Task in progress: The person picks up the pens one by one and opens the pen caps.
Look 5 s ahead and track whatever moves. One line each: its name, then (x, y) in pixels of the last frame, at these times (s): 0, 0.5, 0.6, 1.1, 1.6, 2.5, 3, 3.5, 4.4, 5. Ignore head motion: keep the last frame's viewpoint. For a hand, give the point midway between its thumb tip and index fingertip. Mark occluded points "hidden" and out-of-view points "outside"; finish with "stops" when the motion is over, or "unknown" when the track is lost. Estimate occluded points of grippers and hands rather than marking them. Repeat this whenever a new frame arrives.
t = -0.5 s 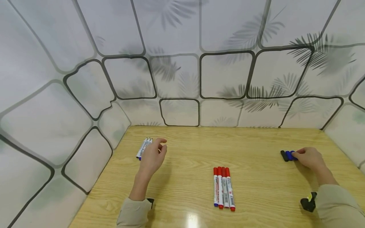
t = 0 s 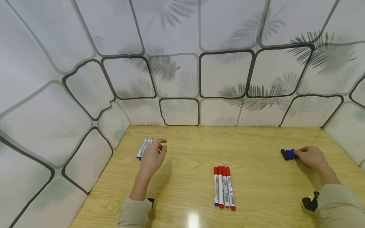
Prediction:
white marker with blue end: (216, 189) (216, 189) (216, 189) (216, 189) (216, 189) (216, 189) (216, 189) (216, 189) (202, 177) (200, 164)
red marker cap: (216, 170) (216, 170) (216, 170) (216, 170) (216, 170) (216, 170) (216, 170) (216, 170) (212, 164) (215, 154)
left hand: (167, 143) (167, 143) (167, 143) (167, 143) (170, 143) (195, 161) (212, 177) (213, 180) (204, 174) (206, 162)

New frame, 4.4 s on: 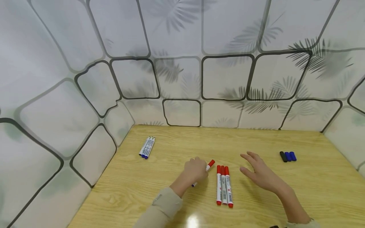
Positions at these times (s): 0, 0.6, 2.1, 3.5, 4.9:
white marker with blue end: (201, 175) (200, 162) (207, 170) (209, 173) (209, 178)
red marker cap: (212, 163) (214, 153) (229, 171) (227, 175) (226, 179)
left hand: (203, 173) (206, 160) (217, 171) (216, 175) (213, 179)
right hand: (239, 161) (239, 161) (223, 170) (224, 178) (223, 182)

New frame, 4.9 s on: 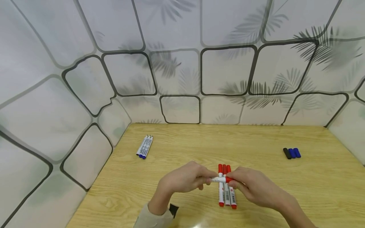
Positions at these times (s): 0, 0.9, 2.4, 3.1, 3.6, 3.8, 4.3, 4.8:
white marker with blue end: (211, 180) (184, 157) (194, 161) (190, 159) (186, 159) (185, 157) (178, 151) (168, 143)
red marker cap: (229, 180) (279, 153) (266, 155) (265, 156) (264, 157) stops
left hand: (215, 180) (185, 162) (196, 161) (194, 159) (191, 157) (188, 156) (182, 148) (171, 139)
right hand: (226, 183) (272, 156) (259, 159) (259, 159) (258, 160) stops

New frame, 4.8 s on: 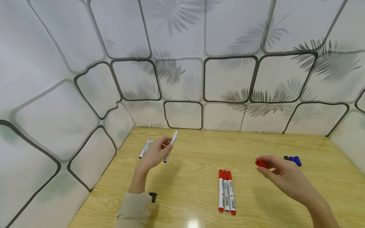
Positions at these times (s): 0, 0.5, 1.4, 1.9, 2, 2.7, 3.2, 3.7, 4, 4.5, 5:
white marker with blue end: (171, 146) (161, 143) (157, 149) (154, 148) (154, 148) (154, 146) stops
left hand: (174, 142) (164, 139) (157, 149) (154, 149) (154, 149) (152, 148) (151, 147) (152, 148) (152, 148) (155, 144) (161, 141)

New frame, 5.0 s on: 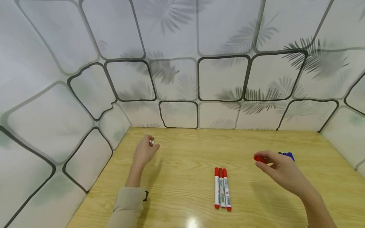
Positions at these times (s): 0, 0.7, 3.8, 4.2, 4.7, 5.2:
red marker cap: (260, 159) (283, 153) (296, 157) stops
left hand: (156, 141) (163, 139) (168, 141) (170, 142) (178, 148) (194, 158)
right hand: (254, 161) (278, 153) (301, 153) (296, 145) (280, 145) (266, 142)

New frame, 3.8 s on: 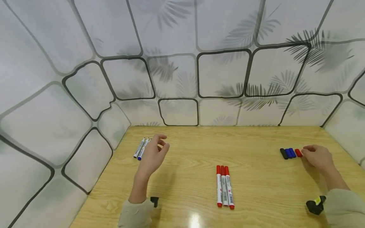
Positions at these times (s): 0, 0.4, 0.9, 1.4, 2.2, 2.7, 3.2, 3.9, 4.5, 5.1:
white marker with red cap and red end: (219, 186) (219, 186) (219, 186) (219, 186) (219, 186) (220, 187) (215, 185) (207, 171) (207, 164) (205, 162)
left hand: (168, 141) (171, 142) (179, 147) (195, 156) (215, 174) (217, 183) (214, 181) (207, 172) (210, 162) (209, 162)
right hand: (304, 149) (299, 141) (283, 141) (268, 139) (252, 148) (253, 147) (254, 148) (253, 149) (244, 152) (230, 155)

